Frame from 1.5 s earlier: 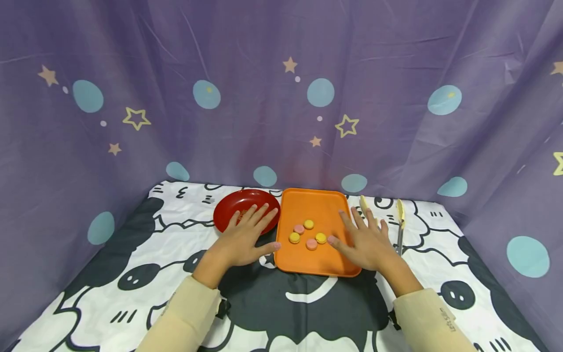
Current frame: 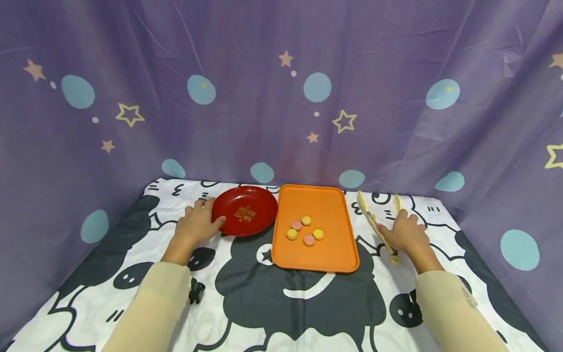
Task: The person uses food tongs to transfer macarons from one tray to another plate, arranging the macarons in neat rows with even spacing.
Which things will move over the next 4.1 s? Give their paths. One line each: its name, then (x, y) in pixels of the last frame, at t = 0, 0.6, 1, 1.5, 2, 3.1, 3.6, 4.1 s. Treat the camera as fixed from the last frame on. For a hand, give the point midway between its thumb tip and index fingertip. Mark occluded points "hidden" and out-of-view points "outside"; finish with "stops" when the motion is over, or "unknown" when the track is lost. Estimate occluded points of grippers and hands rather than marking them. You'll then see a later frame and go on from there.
yellow food tongs: (385, 224) (385, 224) (386, 223) (386, 220) (386, 220) (394, 215) (390, 206) (380, 210)
right hand: (384, 222) (381, 226) (382, 228) (379, 229) (379, 228) (387, 222) (382, 212) (370, 213)

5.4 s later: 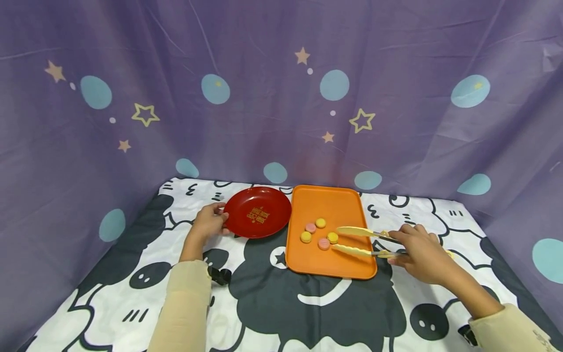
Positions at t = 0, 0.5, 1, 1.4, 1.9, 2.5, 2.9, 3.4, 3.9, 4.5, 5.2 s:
yellow food tongs: (389, 246) (388, 245) (387, 244) (387, 244) (389, 239) (383, 228) (371, 221) (354, 212) (338, 204) (317, 204) (315, 203)
yellow macaron: (333, 238) (333, 238) (333, 238) (332, 237) (335, 231) (330, 222) (318, 215) (304, 208) (292, 202) (274, 203) (273, 204)
right hand: (381, 248) (377, 246) (376, 246) (376, 246) (380, 241) (374, 232) (361, 223) (346, 214) (329, 206) (309, 206) (306, 206)

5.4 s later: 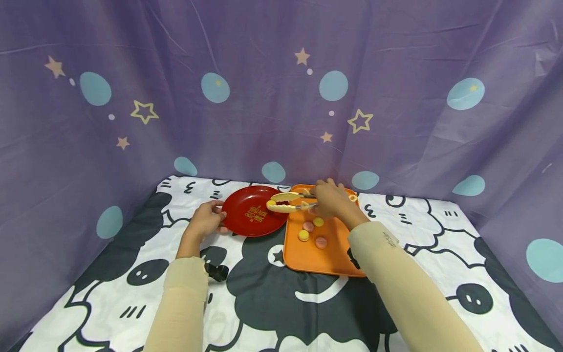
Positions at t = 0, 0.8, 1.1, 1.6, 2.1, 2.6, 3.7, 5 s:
yellow food tongs: (312, 201) (310, 201) (315, 199) (329, 202) (347, 209) (362, 215) (364, 219) (363, 221)
right hand: (302, 205) (300, 206) (305, 203) (319, 205) (338, 211) (353, 216) (356, 221) (355, 223)

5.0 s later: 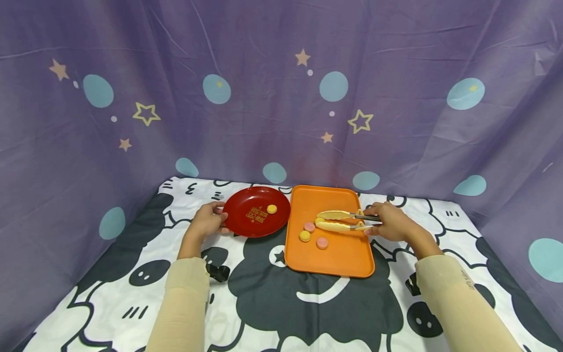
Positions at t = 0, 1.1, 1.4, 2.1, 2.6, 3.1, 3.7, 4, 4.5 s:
yellow food tongs: (364, 221) (363, 216) (358, 209) (333, 199) (312, 200) (305, 200) (298, 199) (297, 200) (296, 204)
yellow macaron: (319, 221) (318, 216) (313, 209) (288, 200) (268, 202) (262, 202) (258, 201) (257, 202) (258, 205)
right hand: (356, 224) (354, 219) (349, 212) (325, 201) (304, 201) (298, 203) (290, 202) (288, 204) (287, 208)

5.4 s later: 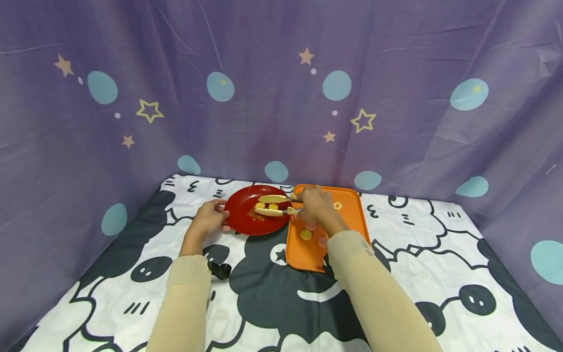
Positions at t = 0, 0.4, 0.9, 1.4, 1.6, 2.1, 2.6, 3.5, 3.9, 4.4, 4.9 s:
yellow food tongs: (297, 205) (300, 203) (309, 200) (328, 204) (339, 210) (357, 225) (371, 239) stops
right hand: (289, 209) (291, 206) (300, 202) (321, 206) (330, 212) (348, 228) (364, 242) stops

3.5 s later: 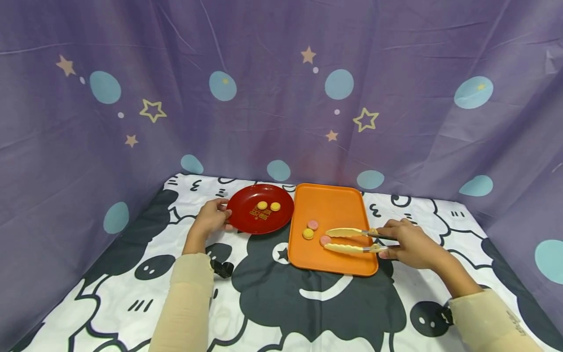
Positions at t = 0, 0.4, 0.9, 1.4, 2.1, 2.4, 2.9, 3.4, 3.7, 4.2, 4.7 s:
yellow food tongs: (377, 242) (376, 242) (375, 242) (375, 241) (363, 228) (354, 223) (339, 214) (322, 205) (312, 202) (297, 199) (291, 199)
pink macaron: (325, 240) (325, 240) (326, 240) (325, 239) (313, 227) (305, 222) (291, 213) (274, 205) (266, 203) (253, 199) (250, 199)
right hand: (370, 244) (367, 245) (367, 244) (366, 243) (355, 231) (347, 224) (331, 216) (313, 208) (304, 204) (288, 201) (281, 200)

